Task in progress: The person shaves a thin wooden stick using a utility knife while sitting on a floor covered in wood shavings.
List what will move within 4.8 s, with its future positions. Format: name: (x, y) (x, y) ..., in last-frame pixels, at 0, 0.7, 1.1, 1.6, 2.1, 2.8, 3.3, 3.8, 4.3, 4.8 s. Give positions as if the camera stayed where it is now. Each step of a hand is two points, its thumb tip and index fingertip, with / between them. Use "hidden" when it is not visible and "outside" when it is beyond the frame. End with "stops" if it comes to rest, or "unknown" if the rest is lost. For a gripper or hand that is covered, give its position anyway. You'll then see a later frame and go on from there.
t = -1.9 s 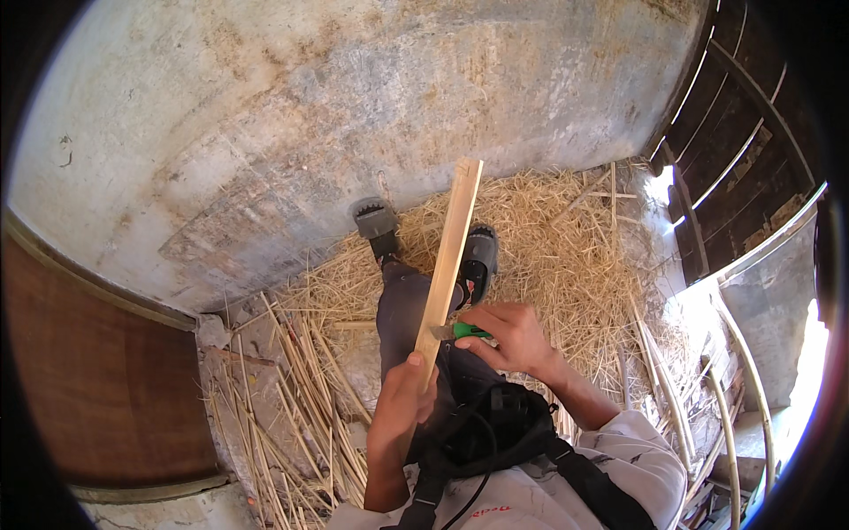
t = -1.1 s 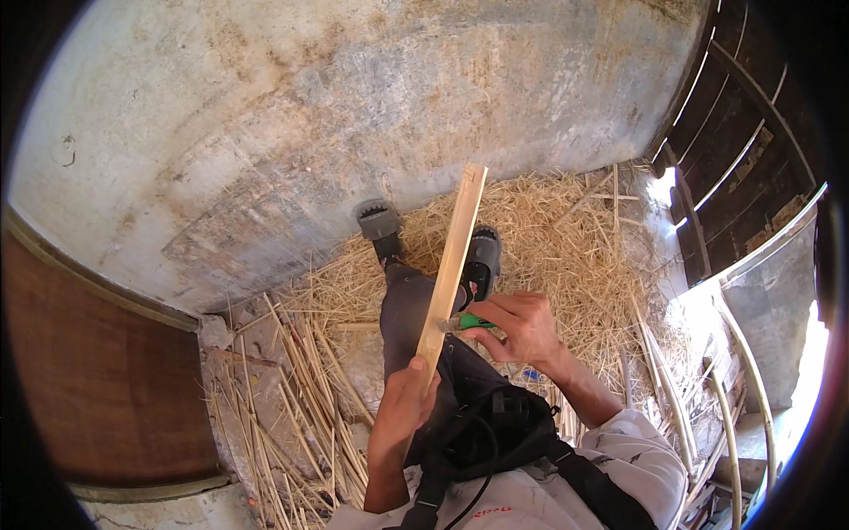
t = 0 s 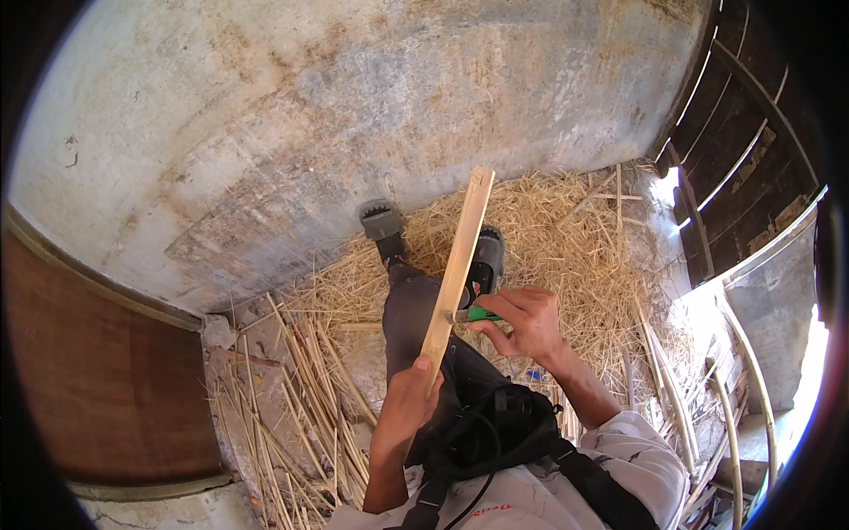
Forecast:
flat wooden stick: (455, 276) (450, 294) (451, 309) (429, 311) (442, 287) (447, 275) (449, 271) (445, 276) (443, 283) (454, 307)
green utility knife: (478, 314) (486, 294) (501, 264) (504, 264) (507, 265) (458, 345) (457, 342) (460, 331) (460, 322) (507, 243)
left hand: (418, 351)/(435, 392) (416, 364)/(432, 403) (418, 379)/(432, 412) (400, 384)/(412, 417) (409, 362)/(428, 390) (411, 358)/(434, 383) (412, 353)/(431, 380) (411, 356)/(426, 383) (409, 363)/(423, 393) (413, 380)/(427, 406)
right hand: (470, 326)/(484, 307) (478, 305)/(489, 288) (495, 268)/(505, 257) (567, 216)/(558, 223) (500, 280)/(491, 273) (456, 361)/(464, 338) (453, 355)/(462, 334) (455, 345)/(467, 323) (458, 331)/(469, 311) (495, 253)/(506, 240)

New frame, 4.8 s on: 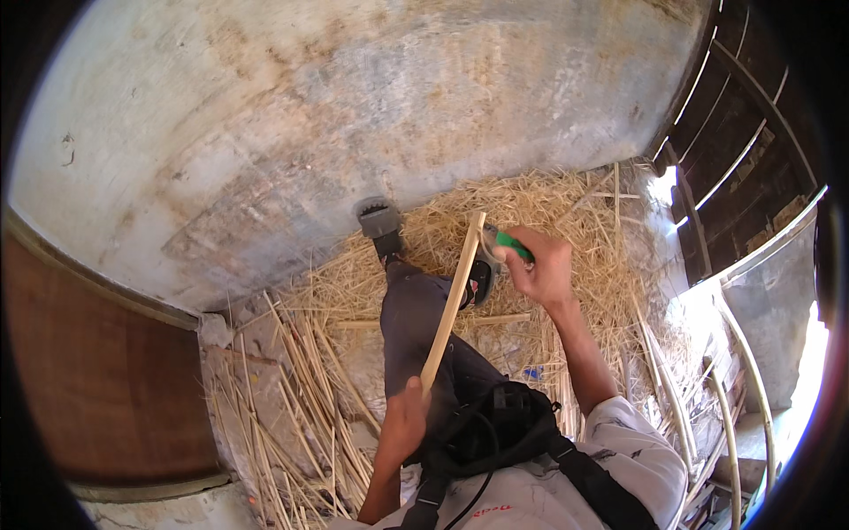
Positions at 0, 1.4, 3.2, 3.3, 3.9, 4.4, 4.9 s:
flat wooden stick: (452, 305) (462, 286) (447, 269) (448, 269) (447, 271) (448, 278) (457, 316)
green utility knife: (505, 241) (506, 269) (460, 341) (460, 343) (462, 335) (464, 330) (520, 240)
left hand: (411, 379)/(425, 405) (438, 366)/(437, 376) (424, 358)/(439, 366) (425, 360)/(439, 372) (423, 361)/(434, 379) (422, 364)/(431, 385) (429, 391)/(434, 405)
right hand: (494, 251)/(504, 237) (480, 278)/(471, 276) (456, 357)/(461, 333) (459, 358)/(464, 335) (459, 349)/(467, 327) (463, 337)/(473, 318) (505, 256)/(516, 238)

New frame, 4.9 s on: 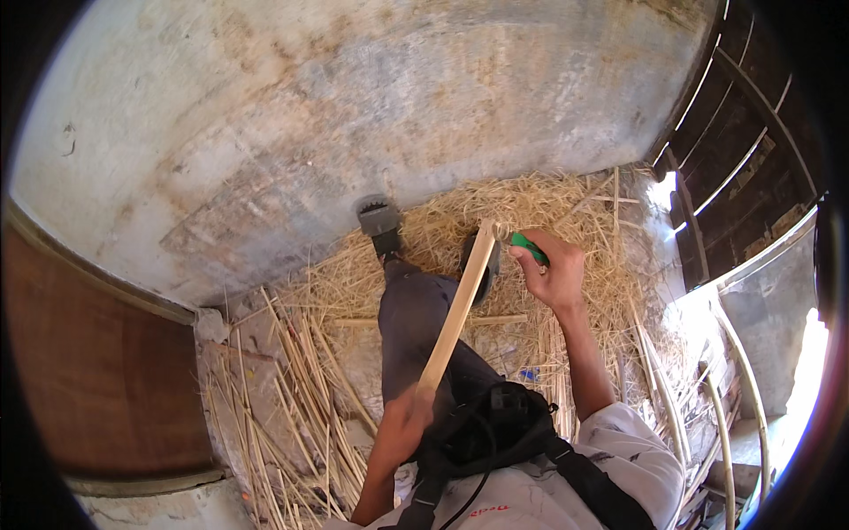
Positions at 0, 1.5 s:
flat wooden stick: (456, 315) (462, 289)
green utility knife: (521, 241) (484, 308)
left hand: (426, 390)/(431, 404) (431, 371)/(435, 386)
right hand: (507, 256)/(517, 239) (472, 323)/(488, 303)

